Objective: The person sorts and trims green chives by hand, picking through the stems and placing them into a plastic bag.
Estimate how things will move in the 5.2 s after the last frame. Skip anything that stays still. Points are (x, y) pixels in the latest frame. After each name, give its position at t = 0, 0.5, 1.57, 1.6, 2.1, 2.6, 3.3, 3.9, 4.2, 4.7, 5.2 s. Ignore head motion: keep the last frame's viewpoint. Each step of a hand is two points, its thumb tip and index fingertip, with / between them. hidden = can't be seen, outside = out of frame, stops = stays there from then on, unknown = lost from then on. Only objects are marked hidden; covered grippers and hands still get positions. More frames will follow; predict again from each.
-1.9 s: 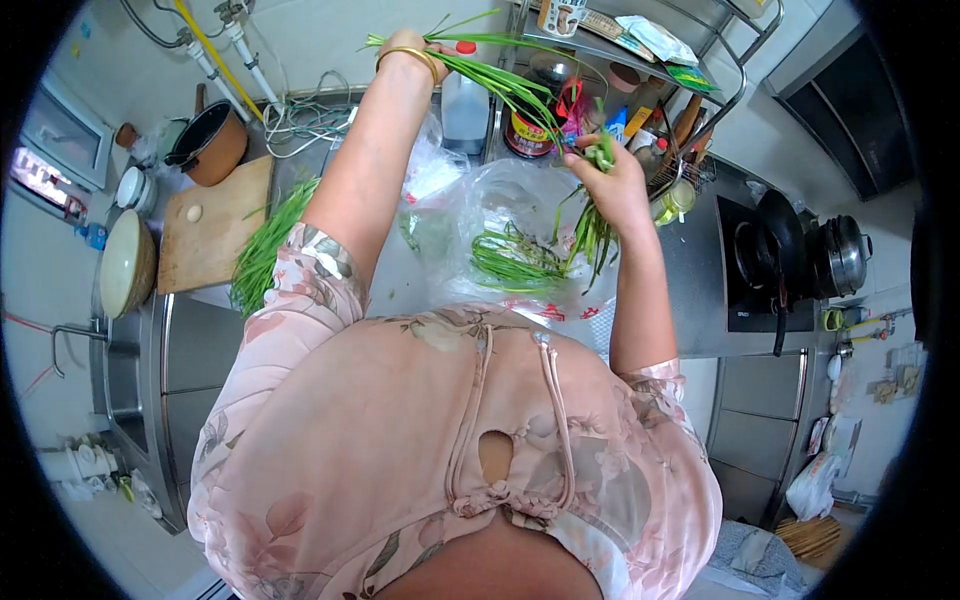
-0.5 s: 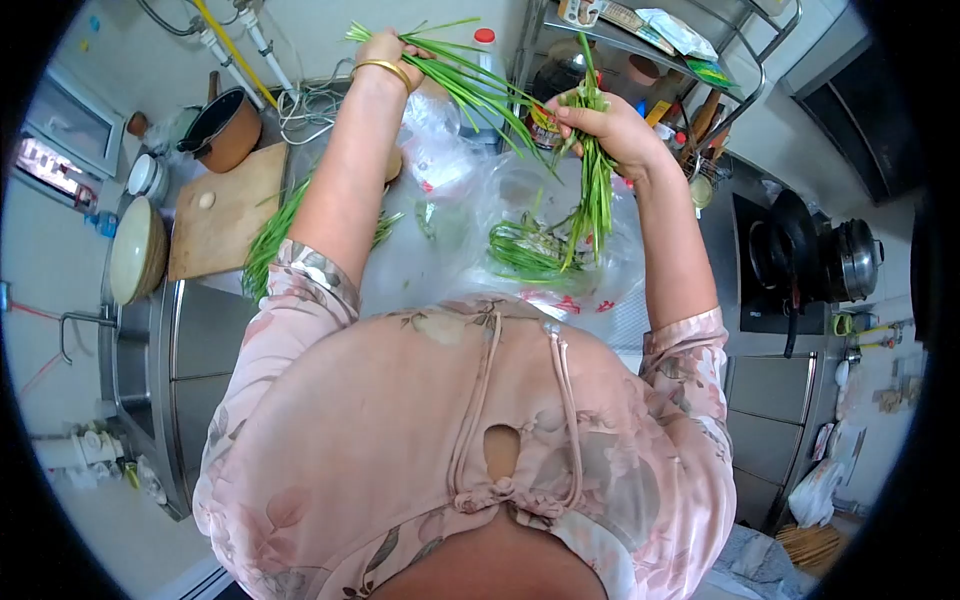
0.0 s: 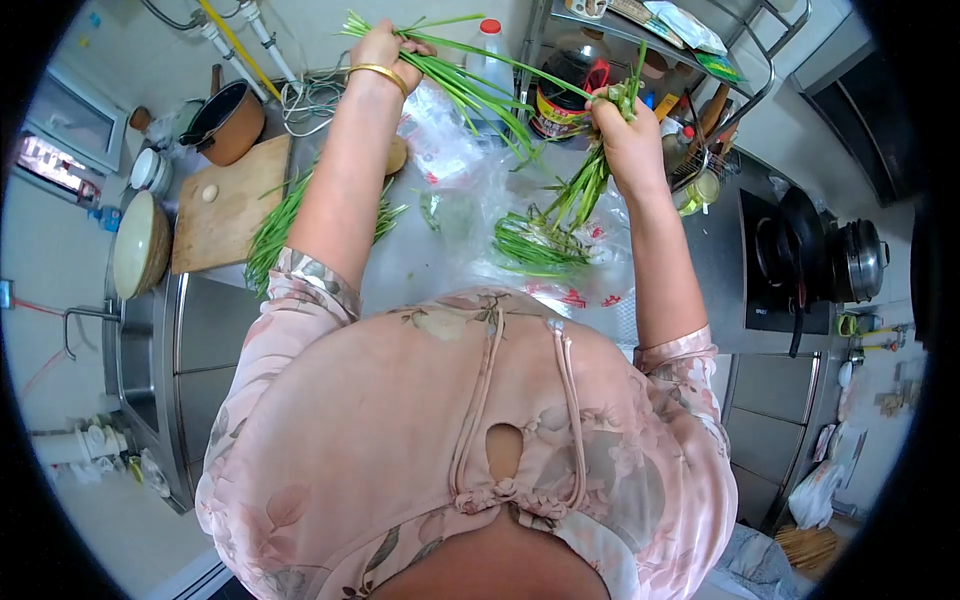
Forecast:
small bunch of green chives: (439, 69) (435, 79) (305, 210) (307, 211) hidden hidden hidden hidden hidden hidden hidden
handful of wilted chive scraps: (598, 162) (604, 178) (653, 238) (655, 248) (669, 282) (657, 307) (617, 324) (677, 270) (705, 183) (695, 133) (676, 142)
thick bunch of long green chives: (537, 246) (537, 246) (537, 246) (537, 246) (537, 246) (544, 246) (551, 246) (552, 162) (585, 114) (602, 121) (571, 134)
left hand: (383, 23)/(394, 33) (371, 22)/(380, 28) (309, 184)/(303, 170) (313, 188)/(307, 174) (541, 265)/(547, 258) (543, 281)/(549, 256) (543, 255)/(546, 241) (576, 174)/(577, 179) (617, 94)/(624, 106) (636, 119)/(645, 125) (625, 122)/(626, 113)
right hand: (596, 103)/(588, 104) (564, 137)/(552, 127) (638, 202)/(642, 200) (641, 206)/(644, 205) (661, 244)/(665, 246) (648, 273)/(651, 274) (602, 297)/(603, 291) (660, 240)/(662, 235) (693, 130)/(686, 116) (682, 55)/(673, 56) (654, 83)/(652, 67)

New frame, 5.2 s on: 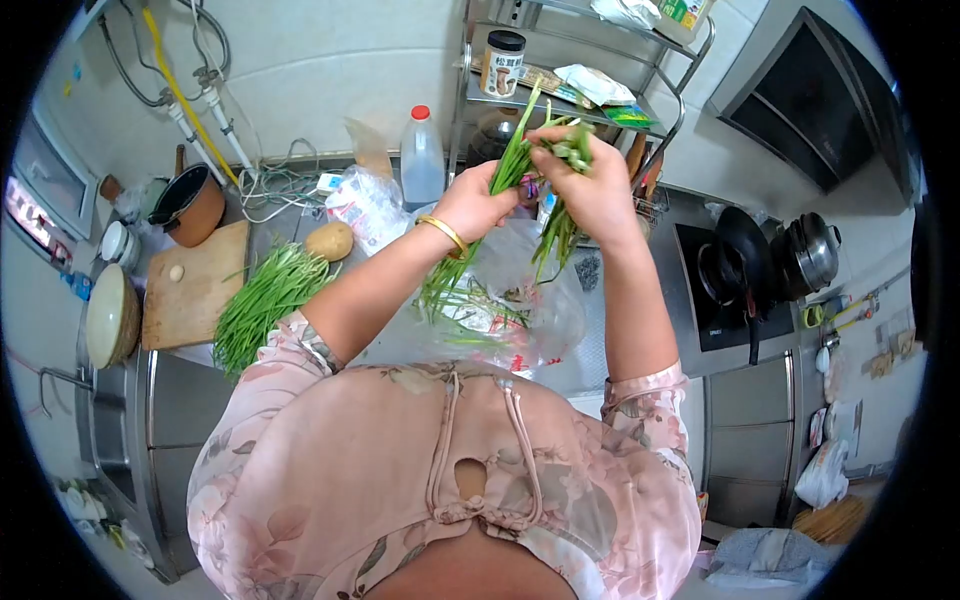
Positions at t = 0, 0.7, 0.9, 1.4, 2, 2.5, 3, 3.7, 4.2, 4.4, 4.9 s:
handful of wilted chive scraps: (564, 202) (575, 178) (589, 180) (571, 180) (533, 239) (531, 229) (510, 223) (507, 209) (527, 236) (499, 261) (507, 247)
thick bunch of long green chives: (483, 210) (486, 210) (482, 210) (476, 207) (471, 200) (465, 197) (469, 208) (469, 210) (461, 200) (461, 192) (464, 202)
left hand: (527, 192)/(529, 184) (517, 207)/(519, 206) (514, 201)/(518, 204) (502, 194)/(508, 206) (462, 139)/(474, 143) (460, 146)/(467, 149) (468, 153)/(473, 164) (473, 159)/(478, 171) (441, 143)/(450, 148) (437, 141)/(444, 145) (448, 153)/(453, 157)
right hand: (538, 156)/(537, 142) (562, 124)/(567, 120) (582, 125)/(581, 124) (578, 123)/(573, 127) (489, 212)/(497, 205) (495, 195)/(492, 177) (473, 187)/(472, 183) (492, 168)/(491, 167) (506, 208)/(504, 188) (474, 230)/(479, 217) (474, 211)/(478, 210)

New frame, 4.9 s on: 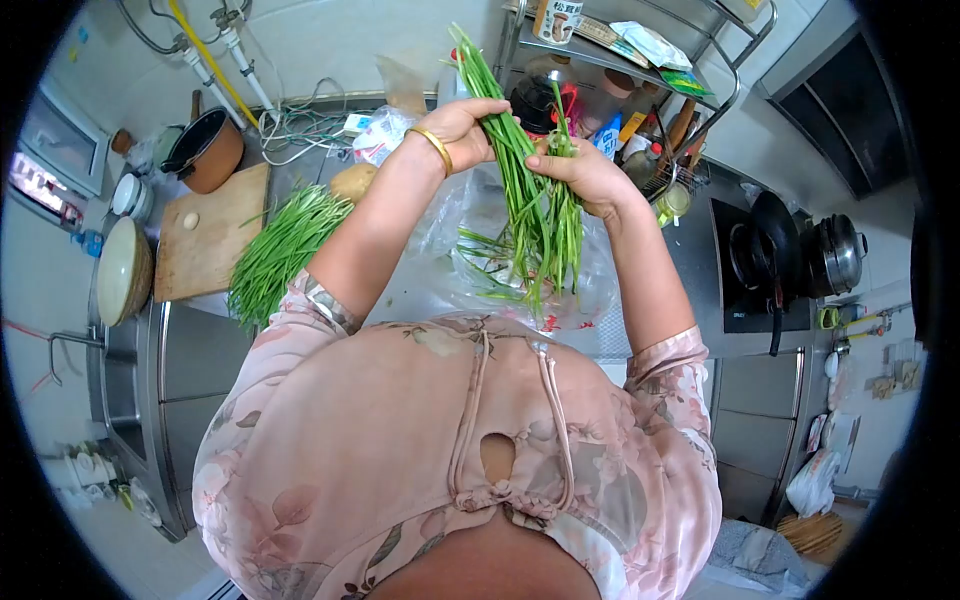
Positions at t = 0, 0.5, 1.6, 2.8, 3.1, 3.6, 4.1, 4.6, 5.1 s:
handful of wilted chive scraps: (562, 202) (570, 190) (588, 200) (645, 235) (591, 215) (588, 200) (537, 187) (630, 196) (592, 219)
thick bunch of long green chives: (509, 150) (508, 149) (496, 160) (482, 147) (505, 144) (511, 144) (497, 125) (494, 135) (497, 137)
left hand: (502, 95)/(506, 100) (502, 99)/(511, 101) (470, 91)/(472, 98) (459, 84)/(460, 87) (487, 88)/(489, 93) (486, 94)/(494, 94) (483, 94)/(491, 97) (447, 88)/(455, 91) (457, 84)/(469, 87)
right hand: (530, 161)/(533, 160) (546, 150)/(554, 144) (567, 151)/(565, 157) (627, 196)/(626, 192) (545, 180)/(549, 157) (545, 166)/(550, 161) (525, 170)/(531, 160) (606, 159)/(610, 152) (550, 188)/(549, 167)

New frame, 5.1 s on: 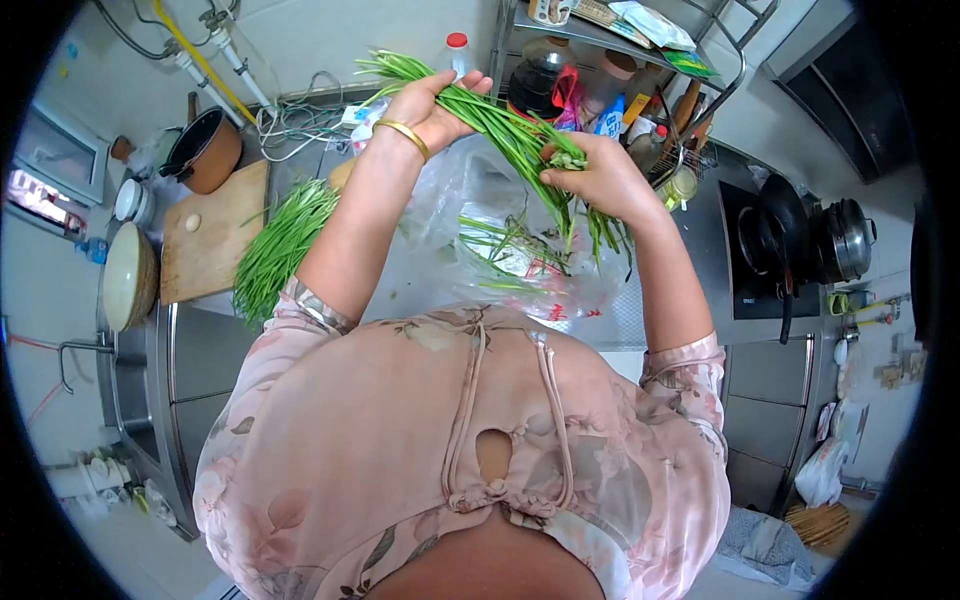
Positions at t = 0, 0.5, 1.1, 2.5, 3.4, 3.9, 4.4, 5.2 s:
handful of wilted chive scraps: (594, 207) (614, 193) (610, 175) (625, 207) (582, 181) (661, 208) (579, 222) (554, 249)
thick bunch of long green chives: (494, 124) (483, 139) (491, 154) (475, 156) (489, 158) (492, 107) (508, 108) (518, 134)
left hand: (449, 72)/(462, 74) (470, 87)/(478, 92) (499, 103)/(501, 110) (467, 103)/(479, 111) (488, 109)/(498, 123) (456, 65)/(477, 72) (471, 58)/(487, 68) (483, 82)/(484, 85)
right hand: (549, 176)/(548, 153) (588, 156)/(588, 154) (591, 126)/(591, 126) (618, 160)/(612, 169) (566, 153)/(571, 155) (655, 165)/(652, 160) (542, 166)/(539, 177) (531, 220)/(534, 220)

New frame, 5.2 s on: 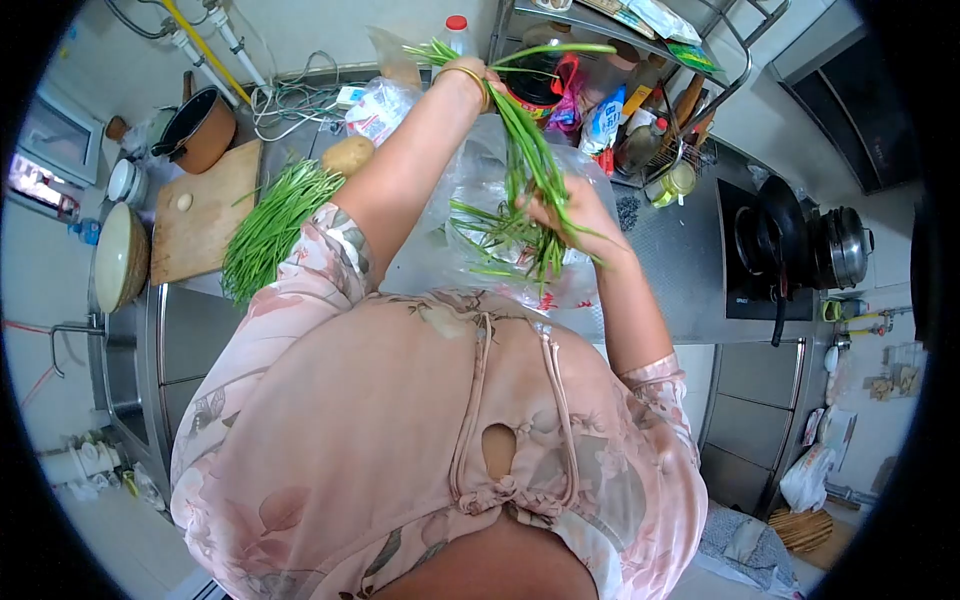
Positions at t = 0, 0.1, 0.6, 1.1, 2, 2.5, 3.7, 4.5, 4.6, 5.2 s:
handful of wilted chive scraps: (546, 237) (552, 247) (639, 245) (538, 173) (575, 178) (588, 190) (539, 183) (541, 189) (545, 189) (562, 195)
thick bunch of long green chives: (514, 118) (512, 113) (495, 101) (495, 84) (494, 111) (480, 117) (490, 108) (491, 108) (492, 109) (505, 116)
left hand: (481, 65)/(482, 68) (465, 58)/(470, 60) (449, 52)/(456, 58) (470, 42)/(475, 56) (484, 64)/(489, 70) (483, 60)/(481, 70) (483, 64)/(483, 69) (477, 63)/(481, 69) (475, 65)/(479, 71) (492, 67)/(493, 74)
right hand: (523, 206)/(526, 206) (532, 229)/(547, 229) (635, 211)/(638, 195) (511, 136)/(533, 119) (542, 124)/(542, 136) (561, 148)/(563, 159) (507, 136)/(506, 122) (513, 146)/(521, 141) (515, 145)/(524, 143) (546, 143)/(553, 144)

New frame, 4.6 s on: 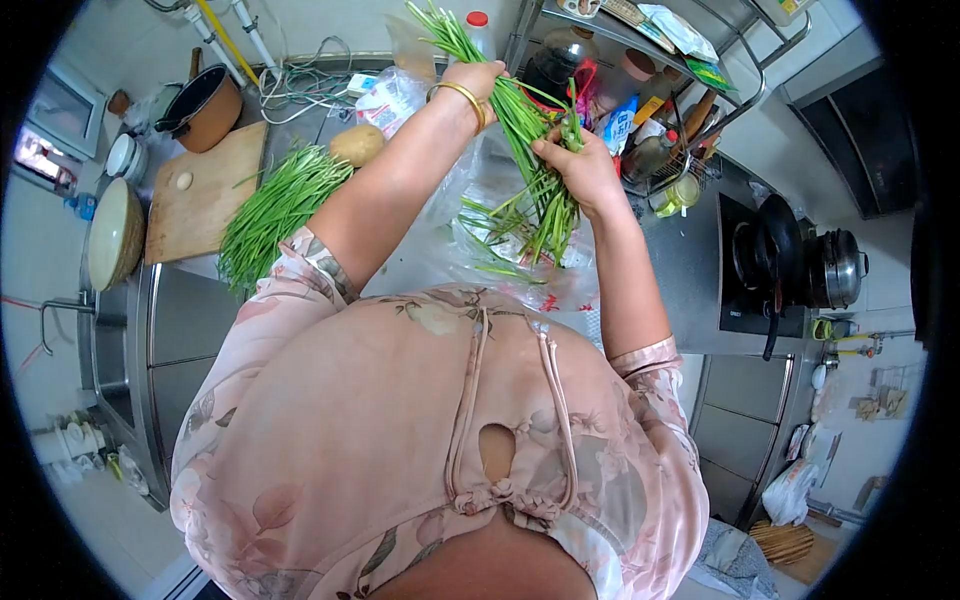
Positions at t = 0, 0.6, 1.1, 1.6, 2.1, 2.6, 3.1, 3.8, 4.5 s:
handful of wilted chive scraps: (562, 192) (580, 200) (568, 228) (562, 209) (624, 259) (582, 202) (563, 207) (551, 184) (679, 215)
left hand: (499, 63)/(502, 69) (517, 67)/(516, 73) (514, 63)/(515, 72) (503, 65)/(504, 73) (487, 58)/(491, 66) (489, 58)/(502, 68) (491, 63)/(507, 73) (485, 61)/(501, 71) (449, 45)/(452, 50)
right hand: (536, 146)/(545, 145) (568, 148)/(575, 149) (553, 180)/(560, 168) (543, 163)/(549, 161) (612, 223)/(613, 210) (569, 155)/(576, 141) (543, 174)/(554, 159) (541, 154)/(553, 145) (693, 172)/(688, 161)

